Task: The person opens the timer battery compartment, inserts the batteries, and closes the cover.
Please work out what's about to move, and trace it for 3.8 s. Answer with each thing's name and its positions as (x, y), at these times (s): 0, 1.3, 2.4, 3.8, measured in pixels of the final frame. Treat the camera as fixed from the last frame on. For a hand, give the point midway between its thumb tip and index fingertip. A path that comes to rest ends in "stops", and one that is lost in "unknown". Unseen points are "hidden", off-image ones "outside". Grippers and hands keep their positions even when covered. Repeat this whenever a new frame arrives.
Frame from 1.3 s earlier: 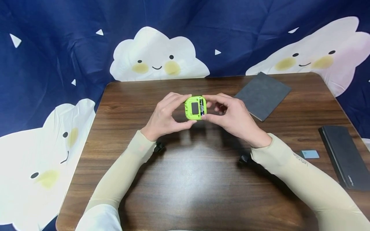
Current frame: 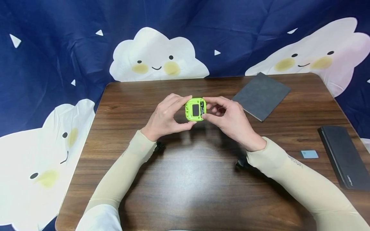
right hand: (208, 108) (213, 106) (237, 123) (240, 131)

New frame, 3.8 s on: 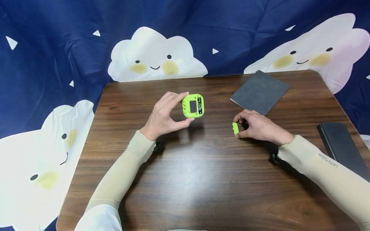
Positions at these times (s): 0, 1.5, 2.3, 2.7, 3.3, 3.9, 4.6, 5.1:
green battery cover: (235, 128) (235, 128) (234, 126) (226, 116) (214, 108) (206, 107) (203, 107) (202, 106)
right hand: (239, 130) (238, 129) (238, 126) (229, 116) (217, 109) (209, 107) (207, 108) (205, 107)

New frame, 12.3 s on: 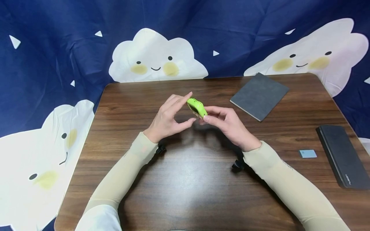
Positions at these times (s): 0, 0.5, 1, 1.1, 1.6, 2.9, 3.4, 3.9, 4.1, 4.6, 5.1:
green digital timer: (197, 108) (197, 109) (197, 109) (197, 109) (198, 111) (199, 115) (199, 120) (199, 124) stops
left hand: (197, 106) (197, 107) (197, 108) (197, 108) (199, 110) (200, 116) (200, 121) (199, 125) (198, 128) (199, 127) (197, 130)
right hand: (206, 114) (210, 109) (212, 107) (212, 108) (210, 112) (210, 117) (210, 123) (210, 126) stops

